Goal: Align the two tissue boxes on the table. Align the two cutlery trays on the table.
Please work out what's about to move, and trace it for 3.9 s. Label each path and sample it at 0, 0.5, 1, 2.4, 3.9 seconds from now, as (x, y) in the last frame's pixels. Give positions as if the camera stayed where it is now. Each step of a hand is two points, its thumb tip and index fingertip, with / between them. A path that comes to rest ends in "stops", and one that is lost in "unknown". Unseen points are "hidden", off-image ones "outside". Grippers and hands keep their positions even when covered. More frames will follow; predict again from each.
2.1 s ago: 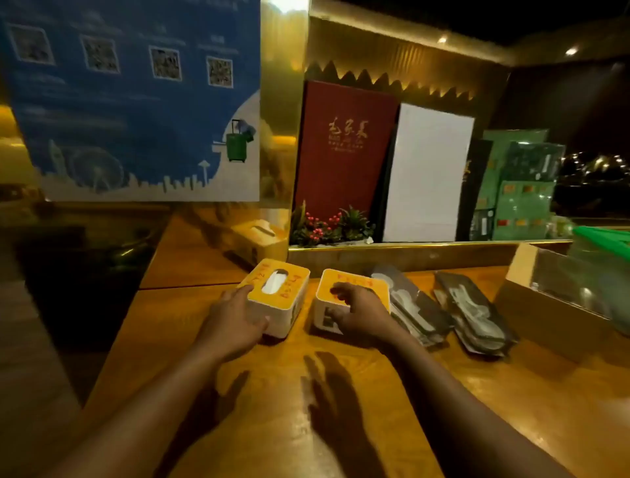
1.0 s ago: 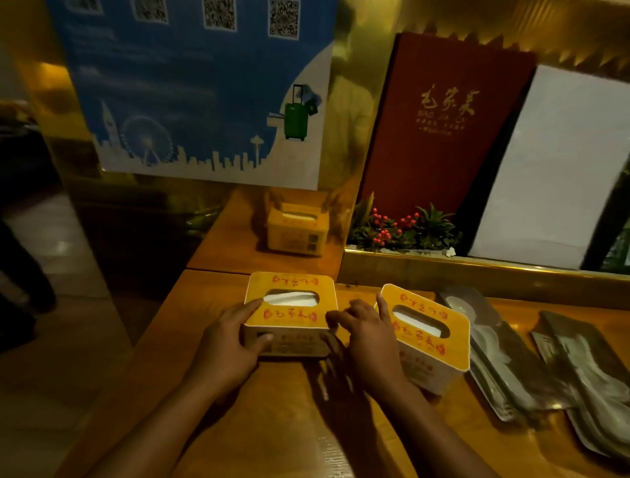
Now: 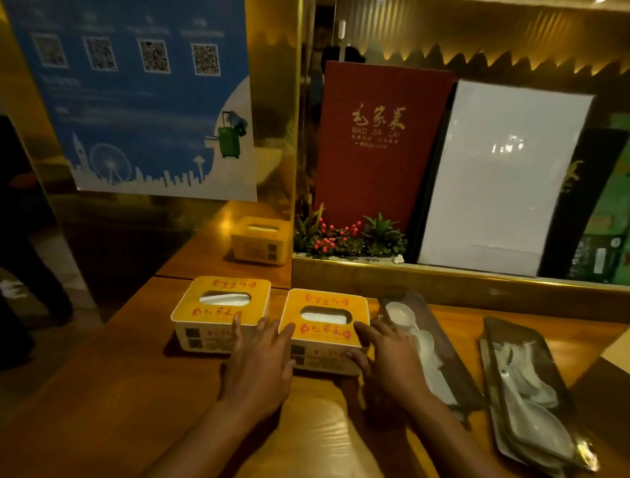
gray cutlery tray with spoons and small cup: (428, 350) (416, 351) (407, 358) stops
gray cutlery tray with spoons and white ladle: (532, 392) (532, 392) (532, 392) (497, 370) (503, 371)
wooden cutlery box with clear lid: (608, 394) (608, 394) (608, 394) (608, 394) outside
left hand: (297, 362)/(296, 322) (368, 365)/(363, 318) (416, 432)/(399, 362) (550, 462)/(509, 395) outside
right hand: (348, 347)/(356, 317) (424, 354)/(437, 330) (418, 412)/(429, 362) (539, 430)/(524, 382) outside

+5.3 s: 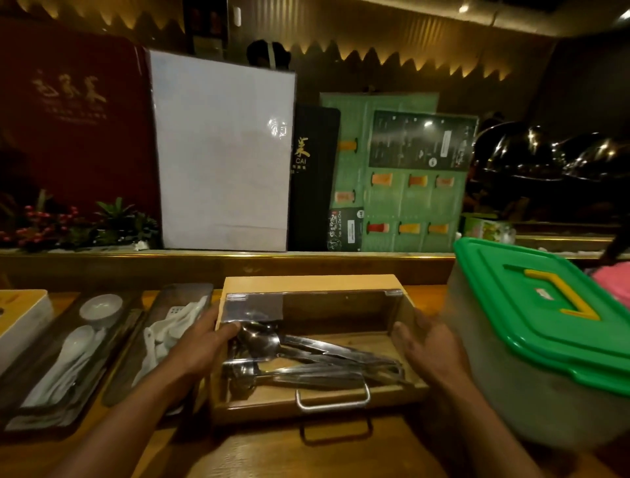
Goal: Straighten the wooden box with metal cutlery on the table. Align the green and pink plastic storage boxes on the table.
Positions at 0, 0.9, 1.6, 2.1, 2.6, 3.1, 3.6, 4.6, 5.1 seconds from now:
wooden cutlery box with clear lid: (317, 345) (356, 344) stops
plastic storage box with green lid: (546, 330) (625, 358) (587, 343) (539, 330) (515, 328) stops
plastic storage box with pink lid: (614, 281) (614, 281) (614, 281) (614, 281) (614, 281) outside outside (612, 302) outside
left hand: (238, 317)/(241, 296) (543, 397)/(479, 326) (549, 393)/(495, 353) (523, 395)/(485, 367) outside outside outside outside outside
right hand: (397, 322)/(406, 321) (592, 429)/(615, 387) (605, 410)/(585, 361) (598, 409)/(579, 373) outside outside outside outside outside

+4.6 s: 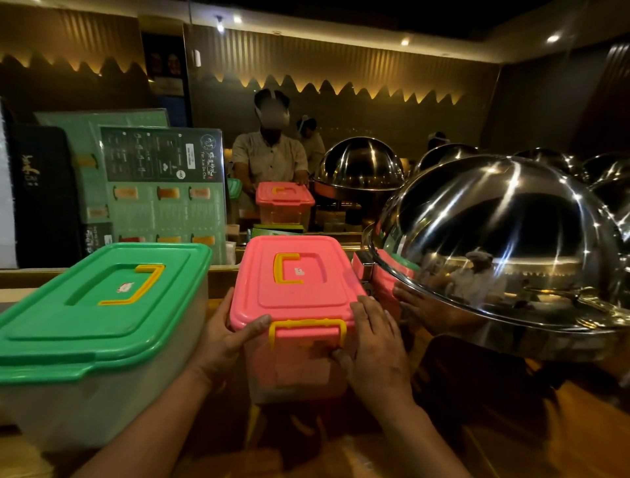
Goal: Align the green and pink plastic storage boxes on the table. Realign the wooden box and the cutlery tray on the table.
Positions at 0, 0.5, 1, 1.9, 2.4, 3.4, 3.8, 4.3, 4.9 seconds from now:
wooden cutlery box with clear lid: (15, 299) (15, 299) (15, 299) (15, 299) (15, 299) (15, 299) outside outside outside
plastic storage box with green lid: (103, 335) (103, 335) (111, 333) (175, 314) (178, 312) (193, 312) stops
left hand: (273, 323)/(258, 283) (265, 320)/(233, 283) (1, 351)/(2, 296) (79, 342)/(91, 277) (88, 339)/(92, 278) outside outside outside outside
right hand: (334, 359)/(355, 305) (303, 340)/(319, 294) (68, 399)/(129, 330) (149, 344)/(211, 303) (153, 343)/(210, 305) outside outside/(7, 354) outside (38, 345)/(77, 324)

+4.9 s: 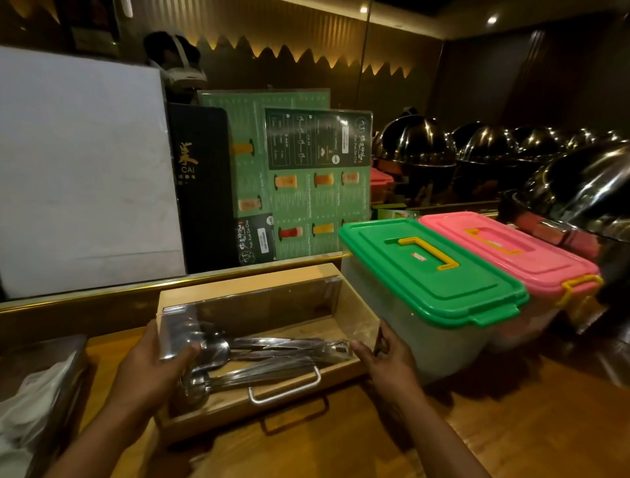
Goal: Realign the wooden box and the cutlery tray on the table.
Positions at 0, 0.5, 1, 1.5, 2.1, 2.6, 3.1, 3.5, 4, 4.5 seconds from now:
gray cutlery tray with spoons and white ladle: (34, 409) (34, 409) (34, 409) (34, 409) (34, 409) (34, 409) (34, 409) (11, 432) (120, 397) (139, 385)
wooden cutlery box with clear lid: (264, 345) (274, 339) (277, 336) (281, 334) (289, 327) (292, 325) (302, 323) stops
left hand: (198, 345)/(173, 314) (215, 333)/(191, 303) (217, 334)/(199, 309) (209, 348)/(188, 326) (209, 357)/(187, 337) (179, 414)/(171, 380) outside outside (92, 463)/(88, 407) (112, 446)/(108, 394)
right hand: (352, 341)/(366, 316) (365, 343)/(371, 322) (374, 344)/(375, 321) (382, 397)/(380, 349) (367, 393)/(364, 349) (320, 402)/(315, 381) outside/(114, 437) outside/(5, 470) outside/(148, 433) outside/(163, 424)

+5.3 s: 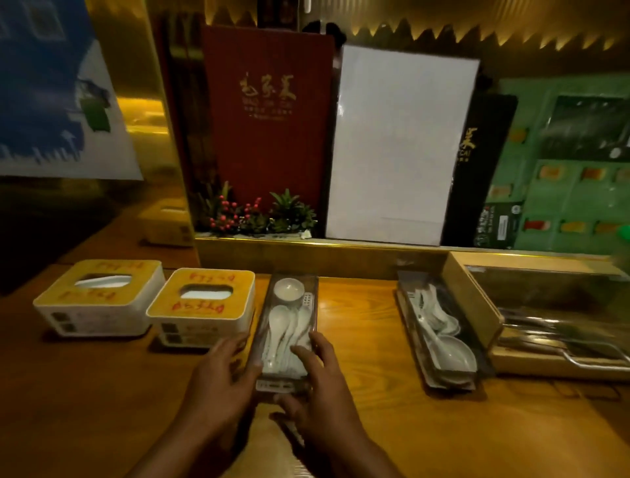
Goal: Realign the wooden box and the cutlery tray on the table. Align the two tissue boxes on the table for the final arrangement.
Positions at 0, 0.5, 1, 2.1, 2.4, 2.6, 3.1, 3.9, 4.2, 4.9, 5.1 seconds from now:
smaller yellow-topped tissue box: (204, 306) (204, 306) (204, 306) (204, 306) (204, 306) (204, 306) (225, 301) (312, 284) (313, 282) (316, 286) (312, 281)
gray cutlery tray with spoons and small cup: (285, 332) (330, 329) (374, 326) (378, 325) (379, 323) stops
left hand: (260, 358)/(254, 330) (302, 364)/(296, 325) (306, 355)/(305, 317) (255, 341)/(245, 302) (251, 339)/(244, 300) (204, 323)/(199, 289) (193, 318)/(186, 287) (285, 293)/(282, 270) (285, 297)/(284, 268) (115, 282)/(105, 242) (72, 285)/(64, 257)
right hand: (279, 394)/(291, 342) (344, 383)/(349, 347) (399, 383)/(404, 354) (395, 387)/(404, 352) (388, 379)/(401, 341) (303, 344)/(320, 313) (238, 314)/(250, 294) (333, 294)/(345, 276) (334, 295)/(346, 276) (318, 306)/(338, 288) (225, 296)/(246, 272)

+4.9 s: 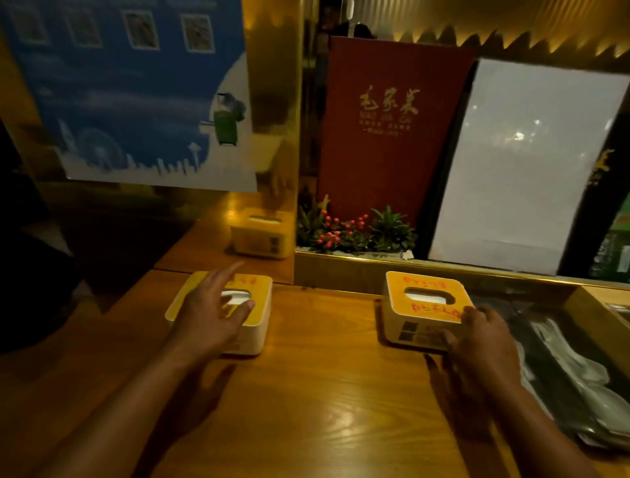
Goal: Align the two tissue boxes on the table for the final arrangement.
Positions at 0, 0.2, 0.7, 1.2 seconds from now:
larger yellow-topped tissue box: (224, 310) (222, 308) (268, 303) (338, 295)
left hand: (251, 300)/(240, 257) (201, 299)/(189, 269) (237, 308)/(228, 279) (318, 293)/(303, 268)
right hand: (442, 334)/(461, 315) (349, 319)/(367, 293) (286, 323)/(293, 305) (361, 314)/(368, 299)

